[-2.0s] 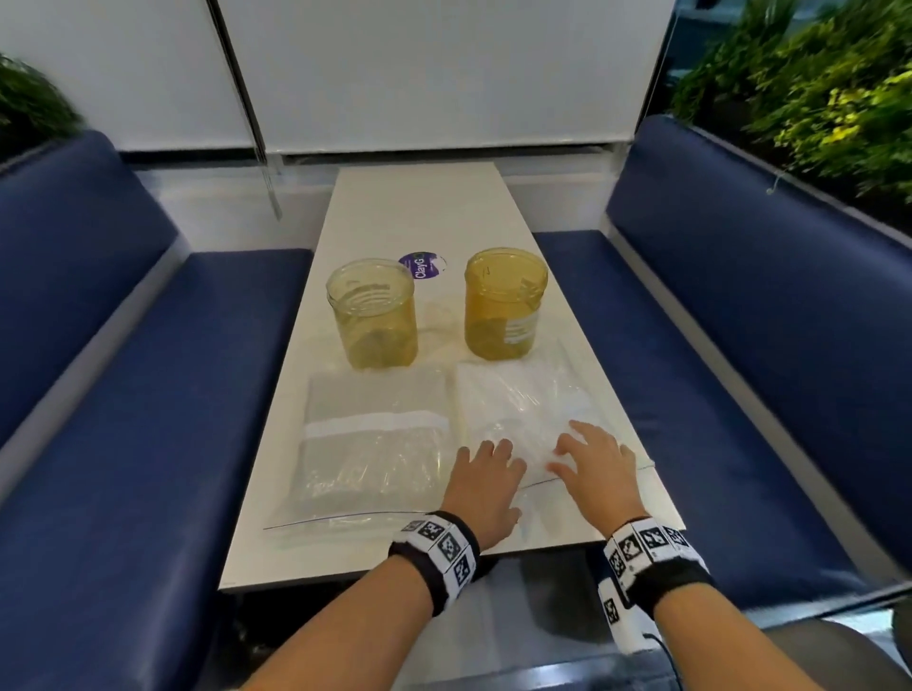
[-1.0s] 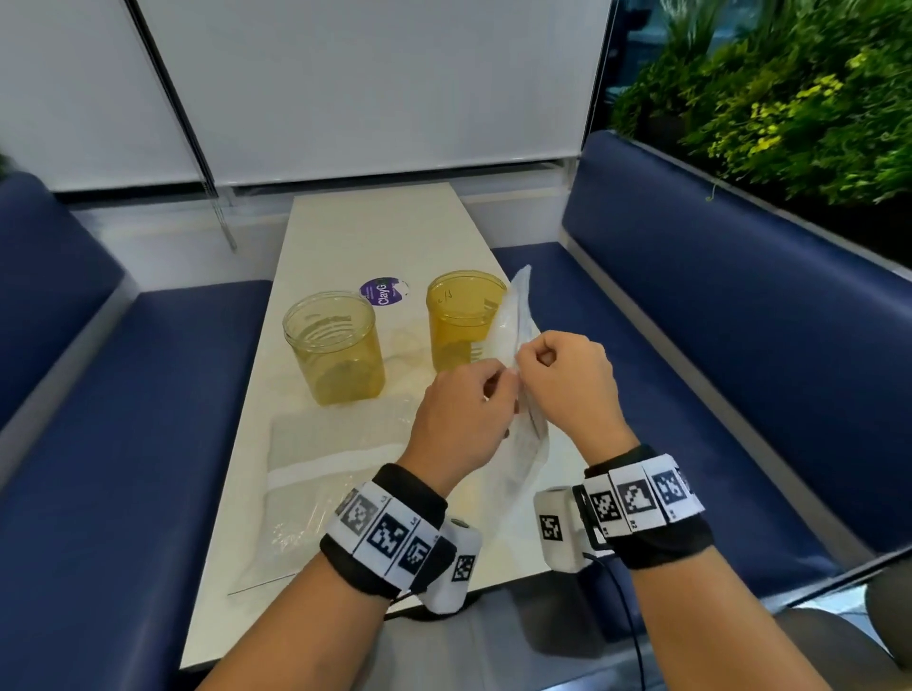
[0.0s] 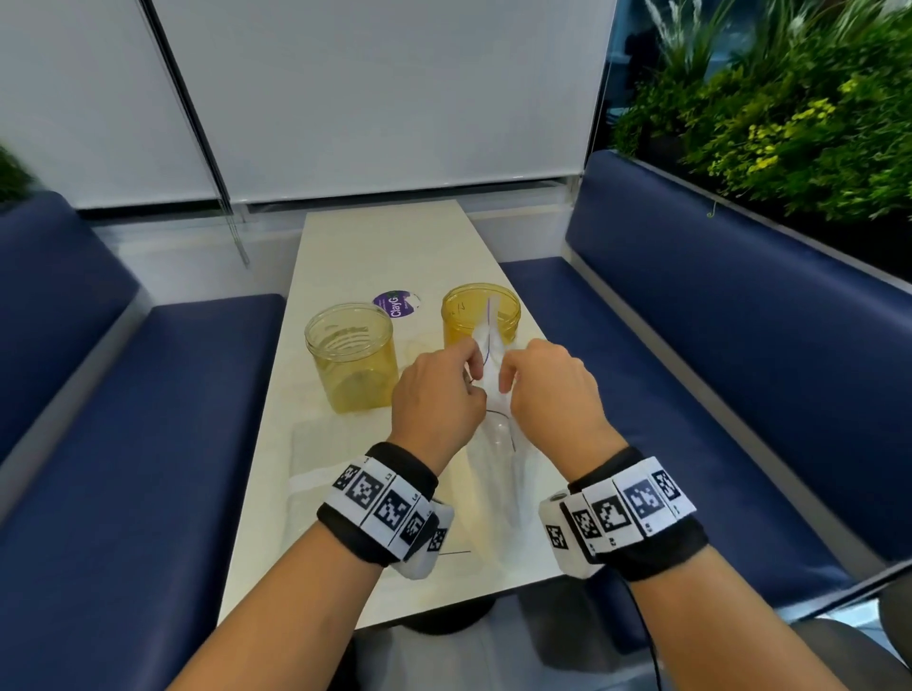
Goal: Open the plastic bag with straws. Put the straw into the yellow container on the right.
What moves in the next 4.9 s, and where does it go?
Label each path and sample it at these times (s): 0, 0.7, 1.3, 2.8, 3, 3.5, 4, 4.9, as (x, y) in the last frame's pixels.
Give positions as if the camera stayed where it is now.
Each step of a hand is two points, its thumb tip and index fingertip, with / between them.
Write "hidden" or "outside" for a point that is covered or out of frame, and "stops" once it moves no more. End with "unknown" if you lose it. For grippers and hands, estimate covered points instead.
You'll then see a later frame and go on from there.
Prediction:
clear zip bag of straws: (497, 449) (492, 432) (495, 445) (477, 471) (482, 474) (457, 453) (457, 443) (460, 436)
bunch of wrapped straws: hidden hidden hidden (436, 321) (444, 272) (495, 181) (480, 301) (487, 289)
left hand: (471, 387)/(480, 380) (419, 393)/(429, 351) (436, 388)/(429, 345) (467, 383)/(429, 358) (461, 397)/(423, 363) (403, 423)/(377, 386) (382, 406)/(373, 374) (394, 377)/(399, 336)
right hand: (525, 372)/(507, 373) (547, 345)/(556, 347) (438, 352)/(453, 343) (414, 270)/(423, 280) (424, 175)/(435, 189) (504, 101)/(507, 117) (461, 264)/(475, 259) (409, 340)/(426, 327)

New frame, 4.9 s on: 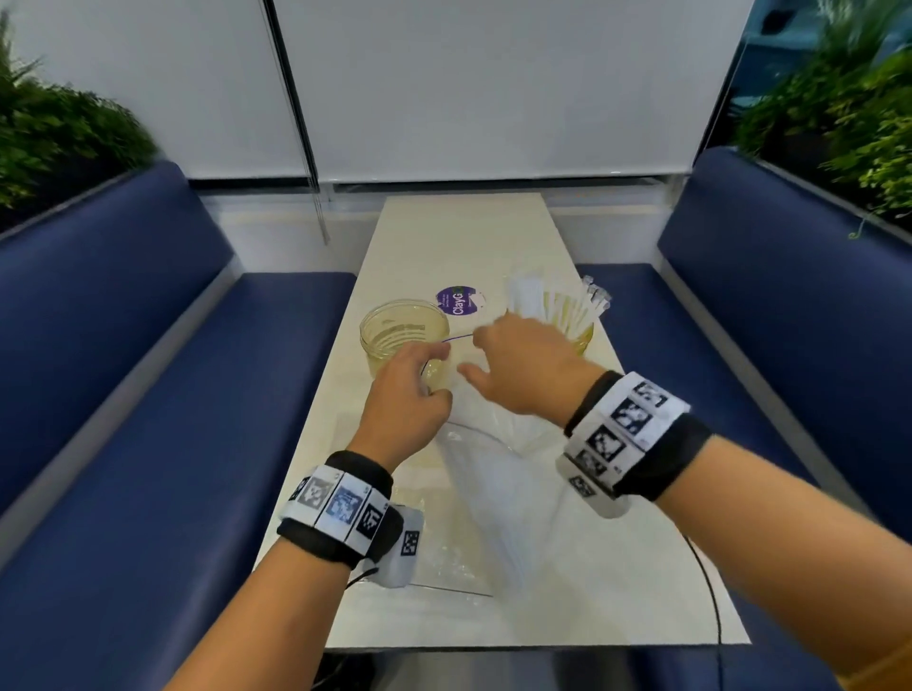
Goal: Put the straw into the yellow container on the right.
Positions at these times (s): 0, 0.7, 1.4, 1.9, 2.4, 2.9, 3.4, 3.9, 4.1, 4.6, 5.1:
clear zip bag of straws: (502, 470) (495, 494) (504, 494) (489, 484) (480, 466) (488, 451) (484, 470) (485, 490) (483, 489) (484, 493) (482, 498)
bunch of wrapped straws: hidden (457, 393) (447, 346) (492, 259) (570, 252) hidden hidden hidden hidden hidden hidden
bunch of wrapped straws: hidden hidden hidden hidden hidden hidden hidden hidden hidden (457, 392) (432, 354)
left hand: (439, 395)/(450, 350) (486, 407)/(446, 361) (484, 359)/(489, 358) (470, 388)/(455, 371) (427, 389)/(425, 373) (421, 374)/(432, 354) (418, 371)/(429, 349) (408, 405)/(439, 375) (403, 406)/(432, 373) (480, 417)/(425, 368) (459, 373)/(454, 345)
right hand: (460, 358)/(481, 343) (440, 318)/(457, 334) (388, 302)/(441, 256) (470, 192)/(471, 247) (556, 208)/(552, 237) (530, 251)/(571, 226) (433, 326)/(460, 346) (445, 396)/(482, 362) (443, 401)/(468, 390) (427, 340)/(444, 338) (379, 348)/(419, 345)

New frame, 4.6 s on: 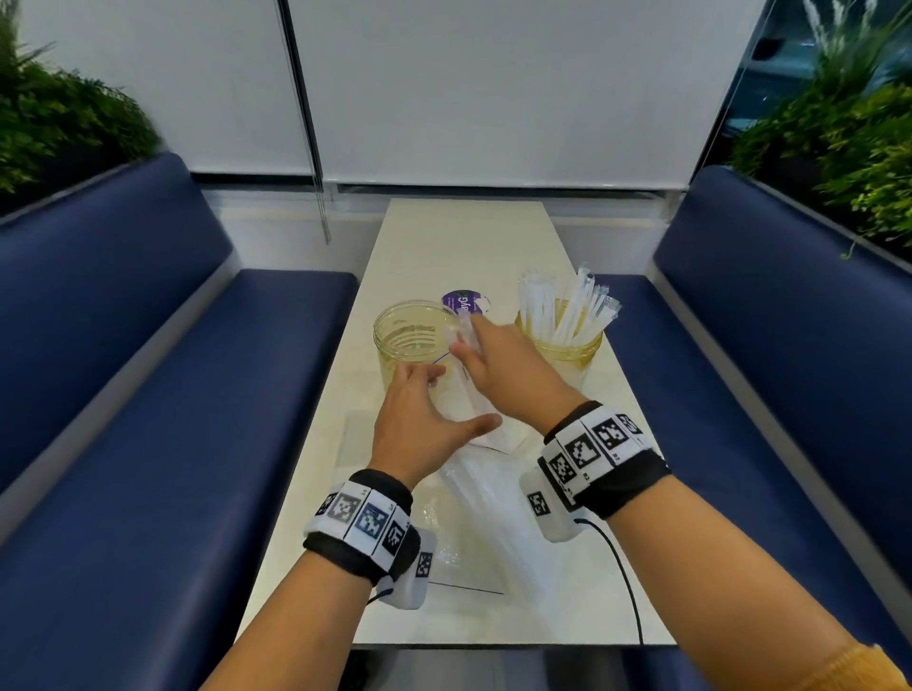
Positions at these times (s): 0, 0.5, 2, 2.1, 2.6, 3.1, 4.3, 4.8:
clear zip bag of straws: (502, 492) (500, 496) (495, 468) (498, 467) (491, 465) (490, 468) (505, 462) (505, 486)
bunch of wrapped straws: (477, 392) (455, 354) (566, 309) hidden hidden hidden hidden hidden
single wrapped straw: hidden hidden (557, 355) (557, 355) (557, 355) (539, 345) hidden hidden
left hand: (501, 416)/(444, 368) (480, 374)/(475, 346) (452, 383)/(445, 367) (454, 381)/(448, 367) (423, 389)/(437, 373) (423, 386)/(437, 372) (449, 376)/(467, 357) (436, 397)/(477, 353)
right hand: (451, 340)/(465, 338) (408, 346)/(444, 345) (549, 276)/(583, 273) (554, 256)/(591, 234) (563, 275)/(547, 267) (538, 343)/(538, 345) (563, 278)/(573, 293) (461, 420)/(480, 370)

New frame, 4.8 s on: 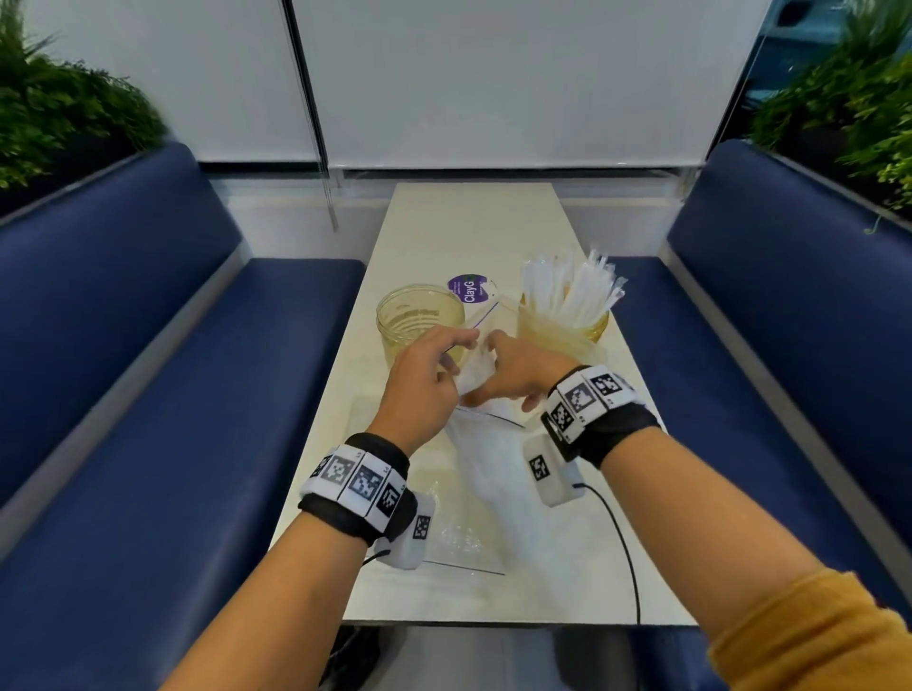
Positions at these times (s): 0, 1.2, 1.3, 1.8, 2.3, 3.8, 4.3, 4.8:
clear zip bag of straws: (506, 467) (503, 480) (500, 480) (497, 472) (497, 455) (490, 437) (499, 460) (493, 458)
bunch of wrapped straws: hidden (462, 360) (461, 356) (453, 354) (556, 179) hidden hidden hidden
left hand: (436, 379)/(477, 335) (486, 361)/(475, 357) (481, 358)/(477, 354) (475, 346)/(472, 324) (469, 378)/(447, 349) (430, 369)/(444, 331) (444, 382)/(462, 328) (479, 390)/(443, 337)
right hand: (462, 402)/(482, 353) (429, 283)/(445, 292) (420, 258)/(428, 223) (407, 314)/(432, 321) (554, 100)/(528, 157) (537, 208)/(539, 217) (458, 397)/(490, 382) (464, 360)/(478, 351)

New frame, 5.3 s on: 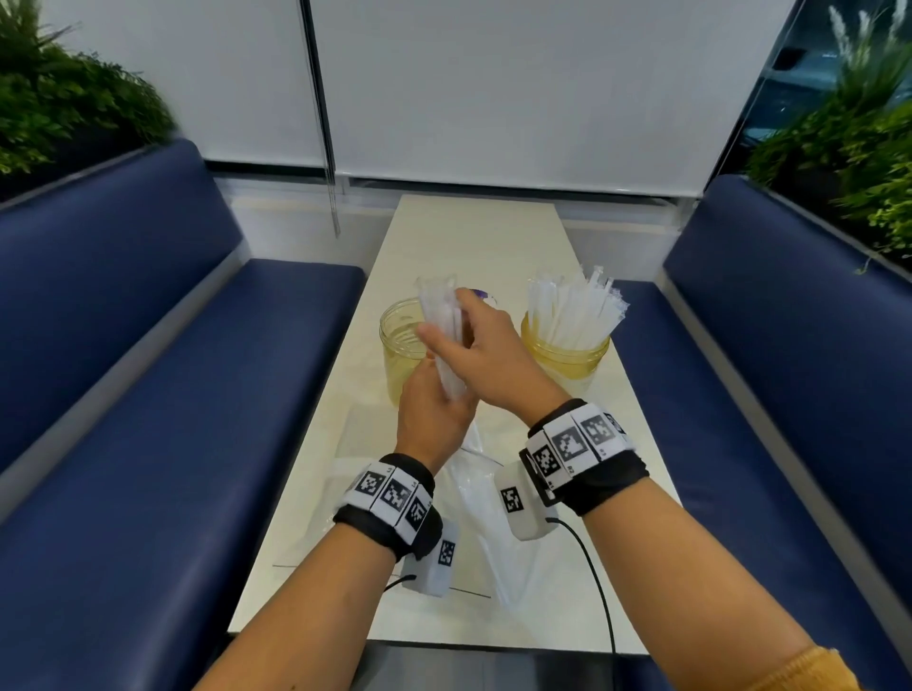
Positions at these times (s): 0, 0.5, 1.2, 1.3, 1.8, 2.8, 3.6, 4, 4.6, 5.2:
clear zip bag of straws: (492, 496) (505, 493) (494, 462) (496, 463) (505, 463) (504, 462) (509, 481) (499, 485) (500, 505) (504, 514)
bunch of wrapped straws: (452, 370) (499, 268) (575, 304) (575, 307) hidden hidden hidden hidden hidden hidden
left hand: (481, 372)/(471, 351) (478, 386)/(464, 387) (460, 370)/(457, 368) (462, 370)/(459, 368) (468, 372)/(467, 371) (457, 367)/(466, 363) (469, 397)/(494, 351) (457, 406)/(486, 359) (525, 430)/(478, 379) (506, 384)/(499, 391)
right hand: (415, 328)/(437, 325) (483, 210)/(491, 253) (555, 287)/(578, 309) (551, 291)/(583, 305) (549, 253)/(556, 234) (608, 261)/(614, 271) (479, 392)/(508, 397) (467, 424)/(481, 427) (462, 347)/(475, 320) (439, 286)/(442, 310)

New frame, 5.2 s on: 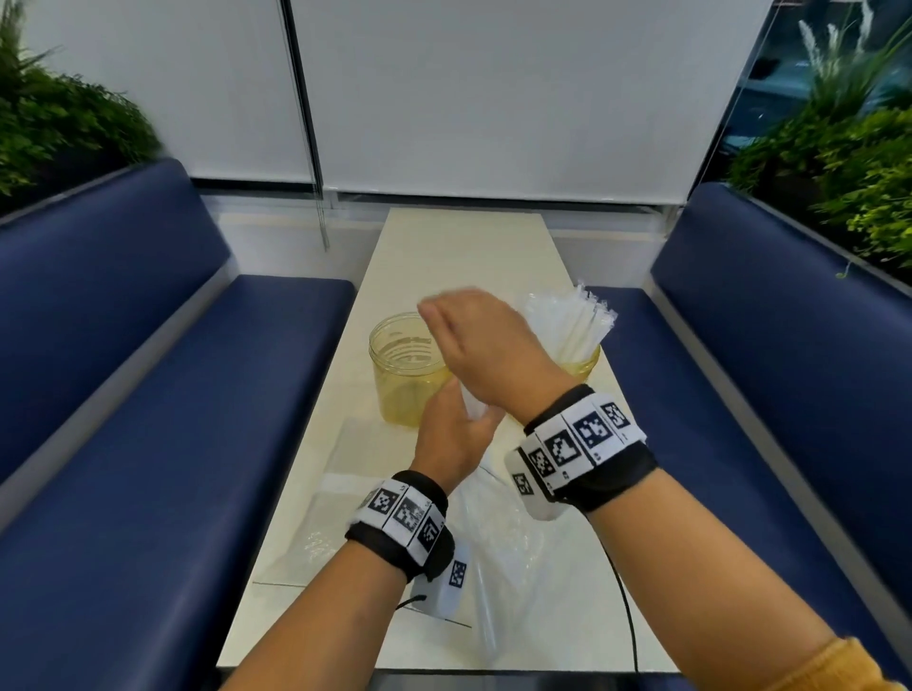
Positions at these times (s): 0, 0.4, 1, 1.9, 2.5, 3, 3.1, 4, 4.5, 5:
clear zip bag of straws: (499, 534) (505, 521) (517, 502) (517, 486) (512, 489) (528, 485) (532, 490) (527, 495) (522, 467) (501, 469)
bunch of wrapped straws: (473, 403) (473, 385) (594, 244) hidden hidden hidden hidden hidden hidden hidden
bunch of wrapped straws: hidden hidden hidden hidden hidden hidden hidden (504, 432) (598, 221) (570, 308)
left hand: (497, 401)/(490, 409) (495, 391)/(500, 379) (504, 406)/(493, 396) (492, 398)/(487, 391) (465, 416)/(483, 388) (473, 429)/(493, 371) (476, 428)/(493, 359) (479, 447)/(485, 370) (471, 440)/(470, 367) (433, 449)/(435, 378)
right hand: (426, 307)/(430, 329) (439, 349)/(476, 365) (605, 158)/(606, 200) (531, 253)/(550, 241) (546, 279)/(560, 267) (534, 262)/(539, 283) (512, 312)/(534, 339) (492, 415)/(498, 424) (584, 199)/(577, 217) (561, 294)/(562, 307)

